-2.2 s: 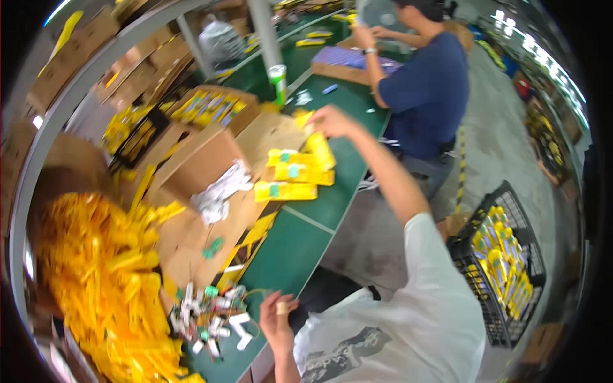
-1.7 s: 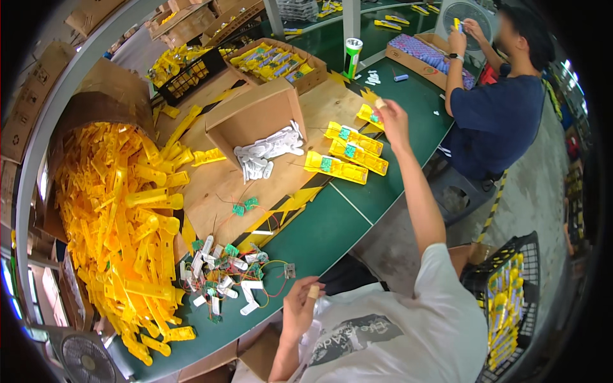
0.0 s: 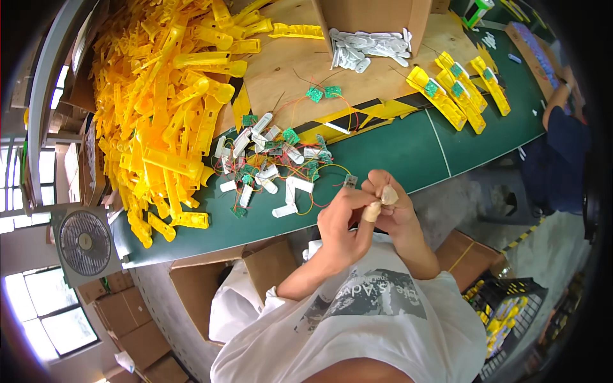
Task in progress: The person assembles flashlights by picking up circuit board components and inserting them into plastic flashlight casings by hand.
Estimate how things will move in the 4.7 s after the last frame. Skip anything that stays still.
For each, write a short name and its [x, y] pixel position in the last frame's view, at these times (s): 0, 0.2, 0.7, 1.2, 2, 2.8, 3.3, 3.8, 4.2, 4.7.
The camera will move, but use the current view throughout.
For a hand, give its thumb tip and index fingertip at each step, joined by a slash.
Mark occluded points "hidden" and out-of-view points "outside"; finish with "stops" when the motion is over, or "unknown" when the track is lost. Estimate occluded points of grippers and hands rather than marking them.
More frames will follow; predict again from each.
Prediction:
yellow flashlight casing: [173, 161] [173, 161] [173, 161] [173, 161] [173, 161] [173, 161] [173, 161] [173, 161] [173, 161] [206, 157]
left hand: [375, 201]/[369, 198] [387, 212]/[383, 210] [378, 231]/[369, 214] [382, 247]/[383, 235] [385, 224]/[390, 216] [389, 249]/[398, 237] [372, 233]/[379, 222] [343, 236]/[348, 215] [165, 165]/[146, 169] [212, 165]/[209, 150]
right hand: [381, 192]/[383, 196] [398, 206]/[389, 203] [383, 234]/[368, 226] [375, 243]/[376, 262] [380, 215]/[361, 256] [384, 236]/[392, 269] [367, 221]/[383, 262] [355, 225]/[366, 262] [362, 119]/[352, 148] [350, 136]/[345, 152]

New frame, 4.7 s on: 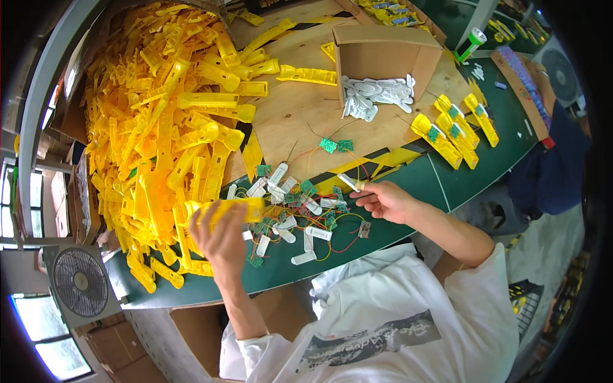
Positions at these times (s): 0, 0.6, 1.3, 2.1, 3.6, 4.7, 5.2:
yellow flashlight casing: [226, 212] [272, 185] [300, 188] [275, 203] [314, 221] [332, 225] [339, 225]
green circuit board with wired white light: [345, 146] [421, 181] [390, 196] [386, 225] [325, 215] [336, 220] [345, 222]
left hand: [233, 220]/[232, 207] [311, 204]/[321, 198] [331, 220]/[356, 209] [307, 208]/[294, 195] [322, 221]/[324, 222] [342, 239]/[308, 203] [338, 231]/[334, 219]
right hand: [360, 183]/[354, 198] [393, 197]/[385, 200] [343, 209]/[332, 201] [342, 239]/[336, 206] [340, 216]/[335, 217] [343, 222]/[342, 213] [348, 225]/[354, 215]

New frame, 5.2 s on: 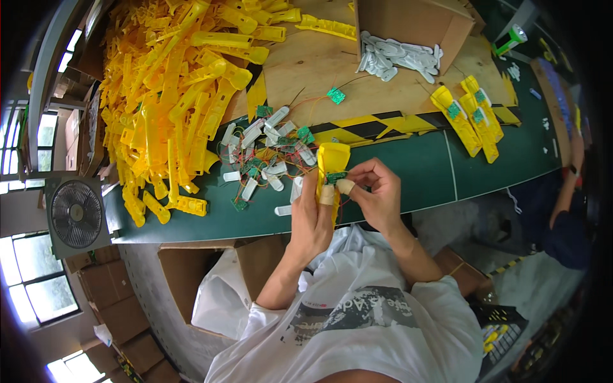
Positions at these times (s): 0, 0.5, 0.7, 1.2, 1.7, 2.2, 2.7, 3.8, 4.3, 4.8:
yellow flashlight casing: [331, 182] [302, 192] [289, 189] [297, 188] [312, 195] [321, 188] [325, 190] [418, 157] [502, 136] [507, 134]
green circuit board with wired white light: [336, 177] [298, 178] [283, 172] [294, 172] [309, 178] [322, 185] [328, 186] [418, 143] [504, 126] [508, 123]
small white plastic switch piece: hidden [390, 73] [382, 100] [365, 183] [355, 179] [358, 175] [354, 178] [427, 141] hidden hidden
yellow flashlight casing: [327, 26] [327, 26] [327, 26] [327, 26] [327, 26] [327, 26] [327, 26] [327, 26] [324, 28] [301, 24]
left hand: [327, 186]/[326, 173] [299, 178]/[283, 152] [298, 174]/[292, 149] [311, 170]/[314, 157] [341, 184]/[331, 162] [345, 191]/[341, 170] [345, 188]/[344, 175] [391, 199]/[377, 153] [323, 26]/[300, 22] [307, 28]/[286, 22]
right hand: [341, 183]/[350, 174] [386, 92]/[388, 77] [384, 121]/[385, 103] [375, 174]/[374, 165] [362, 181]/[362, 168] [359, 180]/[357, 159] [356, 196]/[351, 170] [434, 152]/[432, 134] [508, 139]/[511, 134] [378, 127]/[376, 109]

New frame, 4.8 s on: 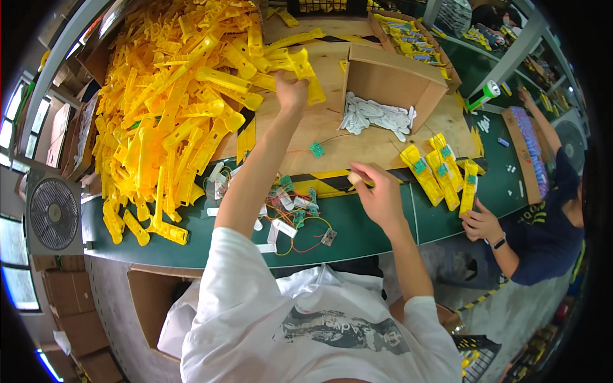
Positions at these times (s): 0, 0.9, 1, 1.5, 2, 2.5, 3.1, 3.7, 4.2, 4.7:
yellow flashlight casing: [306, 77] [245, 207] [247, 195] [279, 221] [287, 219] [289, 207] [260, 186] [311, 215] [316, 214] [323, 215]
green circuit board with wired white light: [317, 149] [321, 190] [323, 190] [314, 208] hidden hidden [360, 212] [320, 202] [323, 207] [328, 207]
left hand: [310, 81]/[293, 72] [257, 211]/[254, 201] [264, 198]/[257, 189] [301, 207]/[287, 202] [307, 209]/[296, 202] [308, 203]/[302, 190] [274, 186]/[259, 173] [300, 219]/[300, 183] [302, 209]/[312, 201] [316, 211]/[320, 205]
right hand: [358, 180]/[358, 165] [334, 166]/[333, 152] [335, 171]/[332, 158] [332, 193]/[333, 184] [333, 203]/[336, 189] [330, 215]/[334, 200] [354, 221]/[360, 205] [328, 208]/[325, 197] [331, 212]/[326, 200] [334, 211]/[335, 202]

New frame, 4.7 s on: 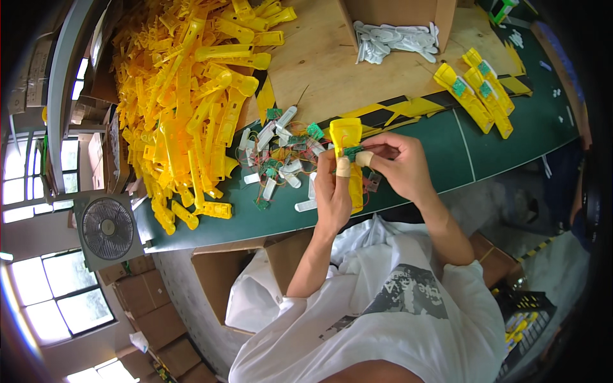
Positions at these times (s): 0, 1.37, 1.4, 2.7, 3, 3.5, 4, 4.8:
yellow flashlight casing: [349, 163] [315, 171] [318, 170] [335, 165] [336, 162] [340, 163] [331, 169] [350, 164]
green circuit board with wired white light: [353, 153] [308, 157] [311, 156] hidden hidden hidden [324, 158] [345, 158]
small white plastic switch piece: hidden [376, 97] [375, 98] [335, 154] [346, 154] [347, 158] [347, 165] [349, 159]
left hand: [341, 160]/[347, 152] [320, 154]/[316, 148] [321, 155]/[317, 149] [343, 152]/[348, 144] [344, 160]/[354, 143] [357, 162]/[353, 141] [329, 157]/[338, 141] [359, 160]/[354, 148]
right hand: [362, 156]/[362, 145] [399, 114]/[399, 96] [395, 115]/[396, 98] [361, 151]/[355, 134] [365, 156]/[365, 139] [367, 159]/[368, 143] [370, 158]/[364, 144] [371, 167]/[363, 144]

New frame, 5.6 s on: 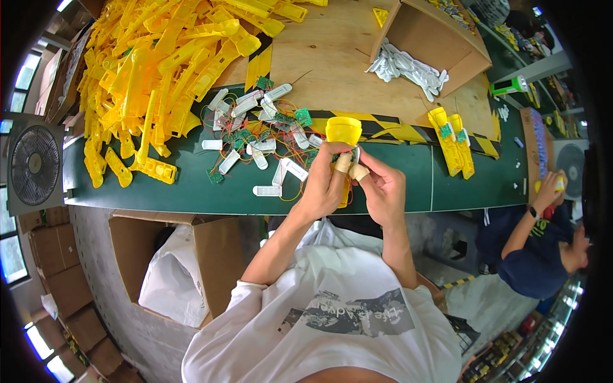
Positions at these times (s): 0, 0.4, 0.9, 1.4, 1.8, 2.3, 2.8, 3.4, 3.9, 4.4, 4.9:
yellow flashlight casing: [343, 160] [356, 160] [490, 157] [487, 151] stops
green circuit board with wired white light: [346, 156] [439, 148] [495, 146] [491, 141] stops
small white plastic switch piece: [356, 156] [370, 156] [499, 151] [495, 145] stops
yellow flashlight casing: [147, 128] [147, 128] [147, 128] [147, 128] [147, 128] [147, 128] [147, 128] [147, 128] [147, 128] [162, 115] [173, 146]
left hand: [346, 159]/[348, 150] [358, 159]/[359, 150] [391, 213]/[395, 186] [359, 193]/[364, 174] [361, 201]/[358, 183] [377, 222]/[374, 217] [363, 252]/[362, 245] [339, 275]/[318, 264] [178, 146]/[158, 139] [163, 133]/[153, 134] [147, 172]/[136, 167]
right hand: [356, 170]/[354, 148] [371, 172]/[372, 147] [497, 154]/[499, 149] [433, 168]/[389, 158] [367, 182]/[326, 167] [399, 215]/[337, 192] [376, 250]/[298, 226] [337, 283]/[269, 248] [307, 184]/[313, 164] [306, 183]/[299, 168] [338, 183]/[349, 171]

